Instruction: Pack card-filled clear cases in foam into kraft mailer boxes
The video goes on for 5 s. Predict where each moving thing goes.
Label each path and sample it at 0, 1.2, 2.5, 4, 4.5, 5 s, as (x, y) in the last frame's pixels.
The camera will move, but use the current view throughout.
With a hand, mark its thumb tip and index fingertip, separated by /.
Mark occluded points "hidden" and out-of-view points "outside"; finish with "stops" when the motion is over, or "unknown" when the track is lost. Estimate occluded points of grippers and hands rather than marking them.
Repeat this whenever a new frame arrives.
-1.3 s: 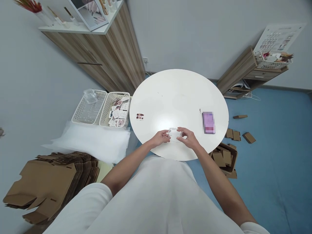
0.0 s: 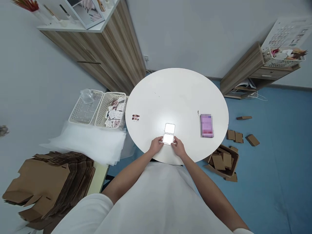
white card with dark red press-on nails: (136, 118) (135, 118) (147, 129) (169, 140) stops
left hand: (163, 144)/(163, 137) (132, 122)/(133, 114) (144, 135)/(145, 124) (165, 147)/(167, 136) (164, 144)/(165, 138) (163, 142)/(162, 136)
right hand: (173, 144)/(172, 138) (140, 124)/(142, 118) (151, 136)/(153, 125) (173, 146)/(174, 136) (174, 144)/(173, 136) (175, 140)/(175, 136)

